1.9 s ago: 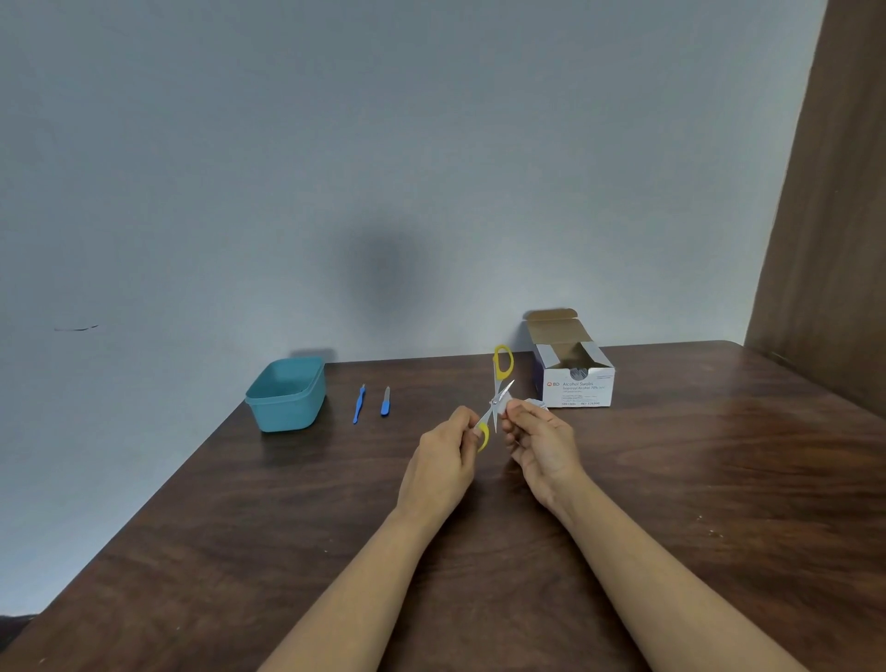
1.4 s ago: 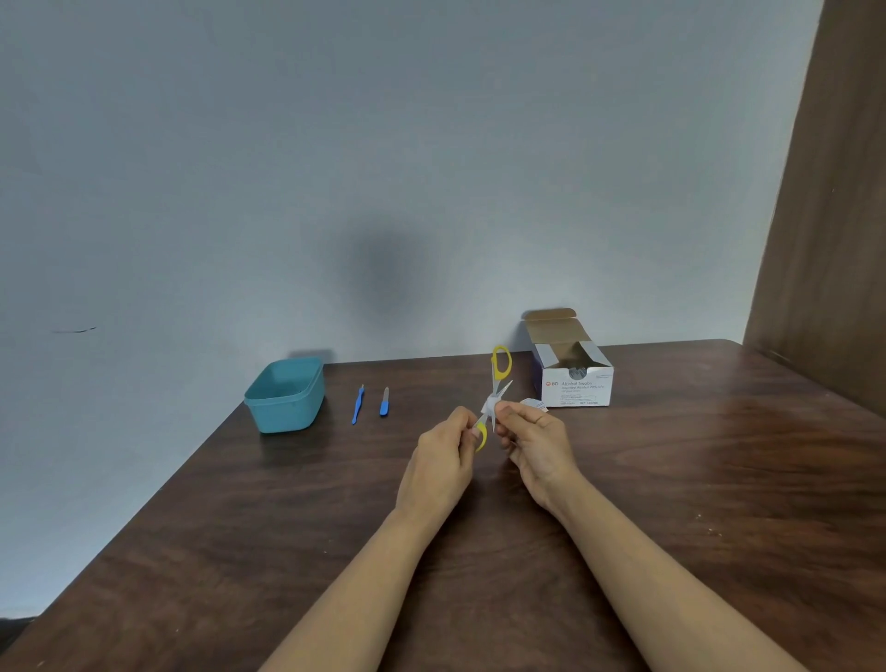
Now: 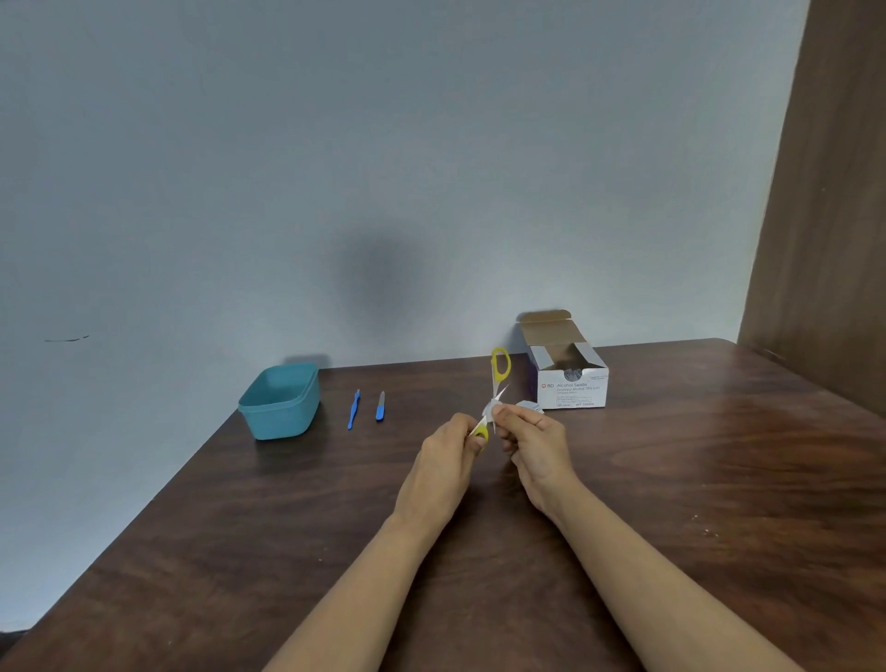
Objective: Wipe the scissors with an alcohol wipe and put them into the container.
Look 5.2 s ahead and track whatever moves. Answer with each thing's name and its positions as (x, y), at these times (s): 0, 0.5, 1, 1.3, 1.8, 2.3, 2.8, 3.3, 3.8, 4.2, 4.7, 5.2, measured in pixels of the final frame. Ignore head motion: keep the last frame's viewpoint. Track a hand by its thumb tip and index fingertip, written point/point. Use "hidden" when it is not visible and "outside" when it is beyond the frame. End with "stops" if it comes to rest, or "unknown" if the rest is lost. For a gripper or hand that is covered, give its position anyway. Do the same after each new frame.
yellow-handled scissors: (494, 402) (498, 410) (502, 412) (509, 414) (512, 415) (503, 411) (509, 415) (503, 414) (488, 406) stops
white alcohol wipe: (490, 410) (502, 403) (506, 407) (512, 404) (516, 404) (508, 400) (512, 408) (516, 404) (484, 421) stops
left hand: (480, 431)/(479, 439) (482, 432)/(479, 457) (487, 433)/(474, 453) (493, 437)/(481, 454) (494, 436)/(482, 453) (487, 430)/(475, 452) (493, 436)/(481, 454) (488, 435)/(474, 458) (474, 427)/(462, 452) stops
right hand: (491, 409)/(488, 410) (497, 407)/(497, 408) (504, 404)/(501, 410) (507, 400)/(508, 409) (518, 398)/(514, 407) (503, 405)/(507, 399) (513, 404)/(502, 410) (511, 400)/(512, 406) (481, 424)/(480, 427) (488, 412)/(487, 418) (484, 427)/(481, 427) (485, 417)/(487, 421)

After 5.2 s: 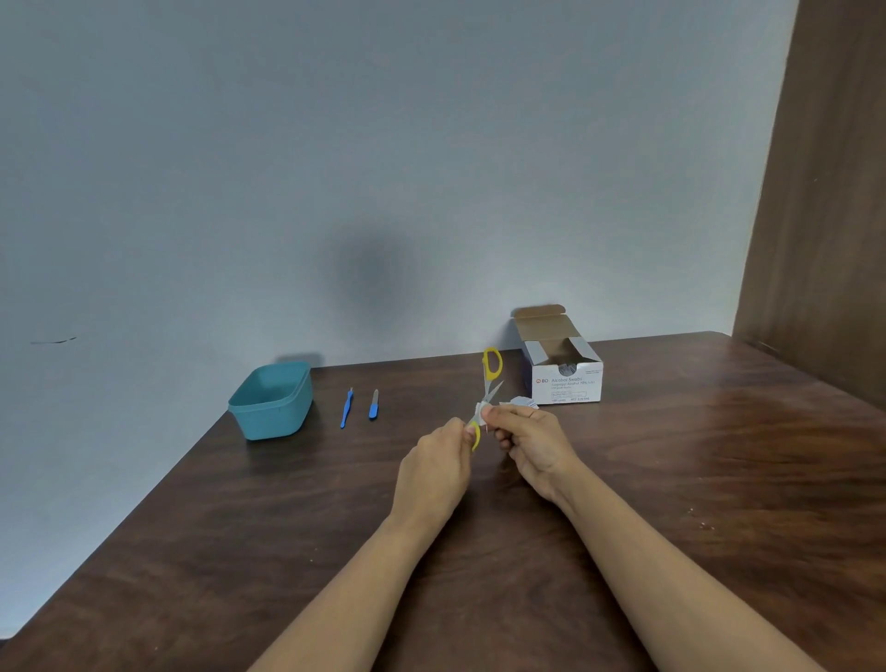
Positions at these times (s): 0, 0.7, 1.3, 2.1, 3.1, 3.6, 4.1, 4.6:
yellow-handled scissors: (486, 400) (479, 395) (477, 393) (498, 410) (503, 410) (498, 406) (495, 412) (472, 416)
white alcohol wipe: (482, 412) (479, 432) (484, 407) (501, 403) (530, 387) (518, 372) (474, 381) (479, 409)
right hand: (479, 413)/(480, 417) (475, 429)/(478, 432) (484, 409)/(482, 410) (503, 396)/(503, 402) (523, 384)/(526, 392) (517, 376)/(512, 377) (473, 379)/(472, 378) (473, 408)/(476, 407)

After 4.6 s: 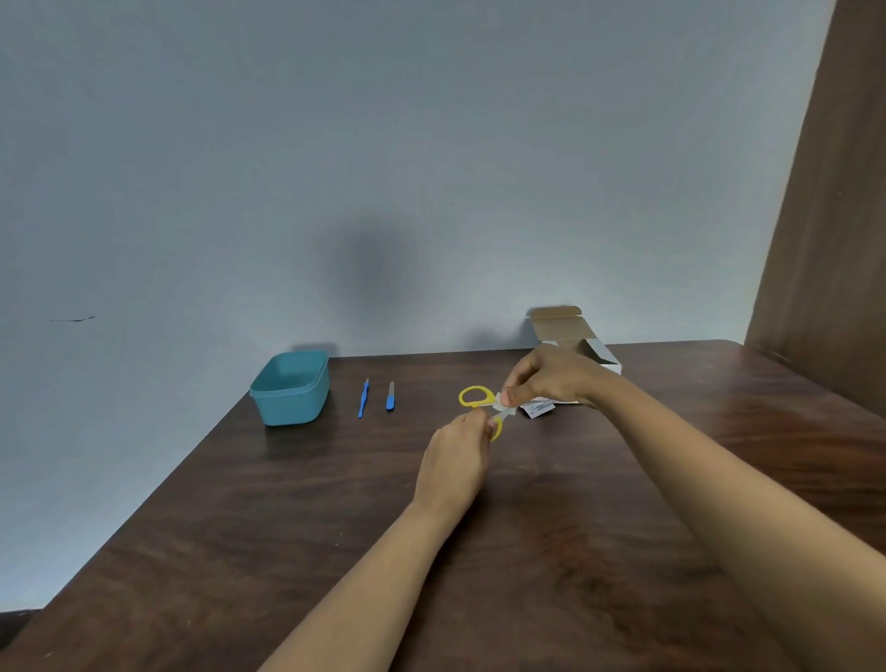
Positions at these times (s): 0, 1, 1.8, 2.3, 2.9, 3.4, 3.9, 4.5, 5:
yellow-handled scissors: (494, 412) (509, 416) (514, 410) (515, 392) (548, 418) (545, 418) (532, 414) (518, 418) (537, 421)
white alcohol wipe: (503, 405) (515, 407) (495, 393) (527, 343) (563, 366) (585, 389) (569, 388) (529, 414) (547, 417)
left hand: (493, 416)/(483, 438) (499, 423)/(491, 446) (500, 421)/(492, 444) (489, 409)/(477, 439) (515, 429)/(501, 450) (498, 423)/(495, 442) (484, 418)/(480, 437) (488, 418)/(482, 440) (497, 423)/(491, 444)
right hand: (497, 403)/(499, 402) (510, 409)/(511, 405) (495, 392)/(491, 397) (521, 346)/(524, 353) (566, 374)/(586, 366) (582, 390)/(586, 380) (567, 392)/(565, 393) (523, 416)/(530, 418) (542, 418)/(549, 416)

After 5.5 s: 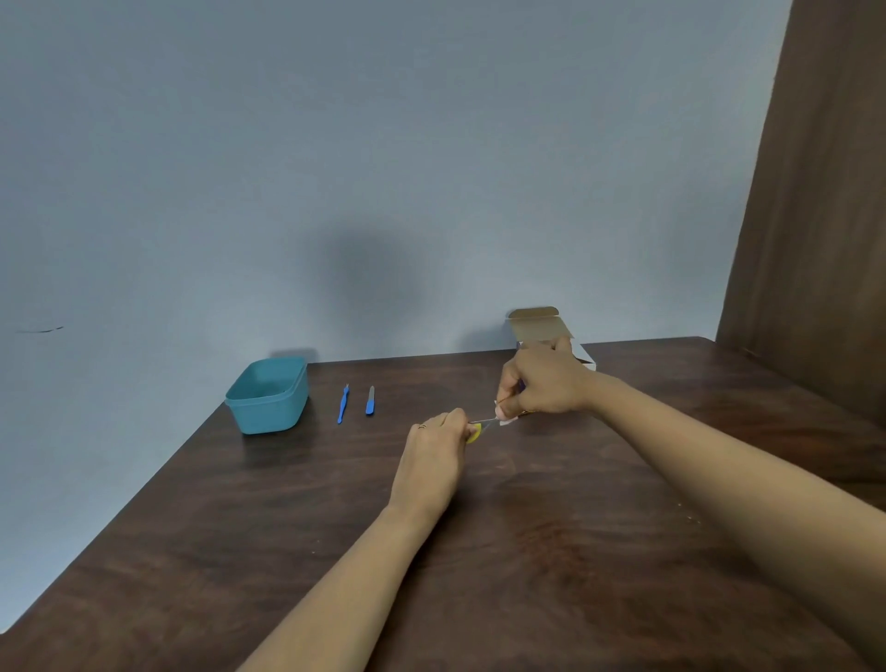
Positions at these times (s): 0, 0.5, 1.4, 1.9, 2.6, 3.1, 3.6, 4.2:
yellow-handled scissors: (490, 421) (497, 417) (514, 418) (495, 415) (453, 358) (451, 370) (484, 393) (484, 395)
white alcohol wipe: (504, 416) (511, 412) (553, 397) (547, 406) (460, 406) (460, 419) (481, 400) (476, 406)
left hand: (470, 419)/(459, 444) (471, 420)/(460, 444) (470, 423)/(464, 443) (449, 409)/(440, 385) (446, 403)/(459, 434) (446, 407)/(449, 438) (475, 422)/(459, 450) (470, 420)/(454, 441)
right hand: (493, 413)/(500, 413) (504, 408)/(513, 410) (545, 400)/(550, 395) (544, 408)/(560, 410) (457, 403)/(452, 406) (458, 417)/(456, 416) (484, 392)/(482, 395) (474, 404)/(475, 403)

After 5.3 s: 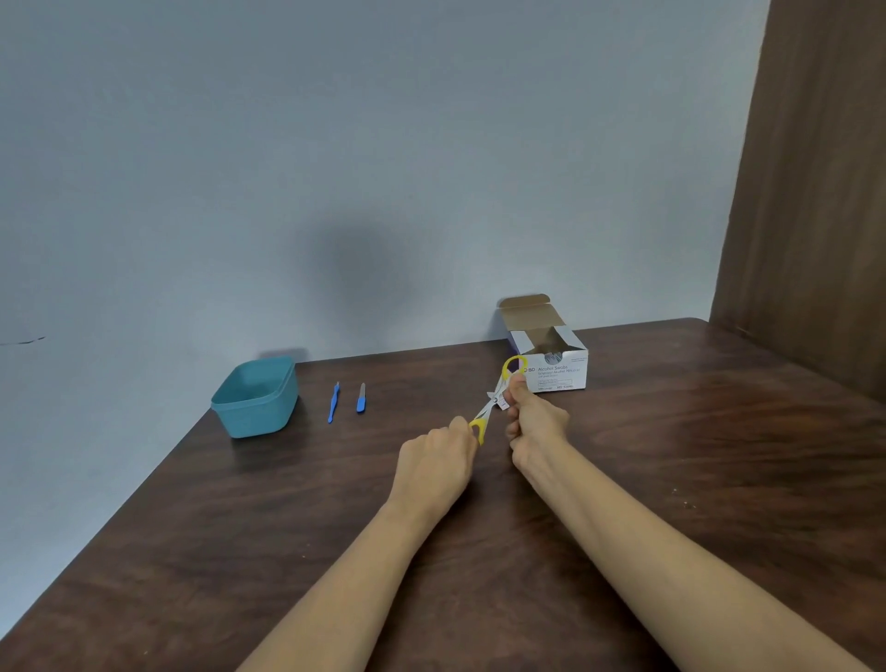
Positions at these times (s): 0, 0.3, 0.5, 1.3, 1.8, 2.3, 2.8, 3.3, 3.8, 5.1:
yellow-handled scissors: (494, 398) (495, 399) (487, 394) (492, 395) (489, 396) (483, 392) (440, 390) (443, 398) (460, 406) (285, 345)
white alcohol wipe: (514, 380) (522, 371) (491, 379) (522, 359) (526, 355) (528, 357) (473, 411) (460, 418) (462, 398) (401, 385)
left hand: (477, 423)/(462, 439) (479, 424)/(463, 441) (472, 421)/(457, 437) (473, 425)/(459, 441) (462, 422)/(454, 440) (455, 416)/(445, 436) (424, 409)/(425, 439) (429, 414)/(430, 433) (442, 415)/(434, 435) (252, 344)/(256, 362)
right hand: (508, 376)/(506, 393) (515, 370)/(515, 382) (493, 377)/(488, 392) (517, 358)/(518, 365) (523, 350)/(509, 365) (522, 357)/(515, 367) (467, 403)/(469, 423) (457, 412)/(457, 422) (465, 389)/(462, 405) (402, 378)/(404, 385)

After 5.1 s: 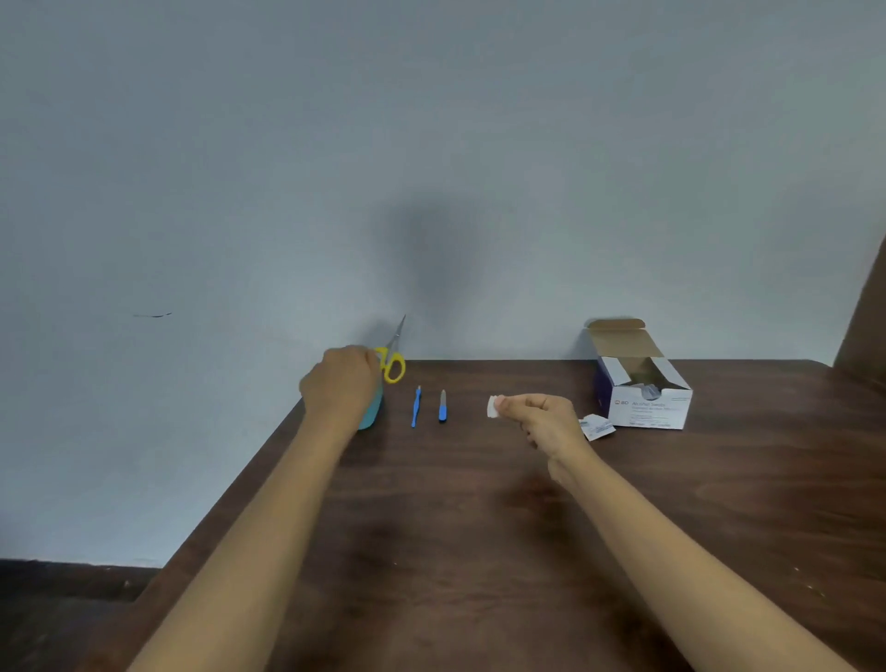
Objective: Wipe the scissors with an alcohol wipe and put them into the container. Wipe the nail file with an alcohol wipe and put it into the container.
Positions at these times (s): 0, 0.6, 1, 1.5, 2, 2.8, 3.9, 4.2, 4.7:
yellow-handled scissors: (389, 355) (347, 385) (359, 388) (347, 391) (335, 394) stops
white alcohol wipe: (494, 406) (461, 420) (458, 425) (460, 421) (491, 397) (513, 388) (535, 418) (533, 419) (536, 430)
blue-handled nail file: (443, 406) (443, 406) (443, 406) (443, 406) (443, 406) (474, 389) (516, 444) (519, 446) (525, 453)
left hand: (358, 349)/(357, 365) (327, 367)/(327, 367) (333, 381)/(331, 378) (318, 386)/(327, 377) (428, 362)/(421, 371) (462, 402)/(462, 405) (505, 463)/(505, 459) (508, 467)/(508, 461) (515, 470)/(515, 469)
right hand: (495, 399)/(497, 406) (463, 411)/(461, 418) (458, 418)/(458, 424) (462, 412)/(461, 419) (492, 395)/(491, 401) (514, 390)/(515, 389) (536, 424)/(532, 419) (534, 424)/(528, 418) (539, 425)/(534, 422)

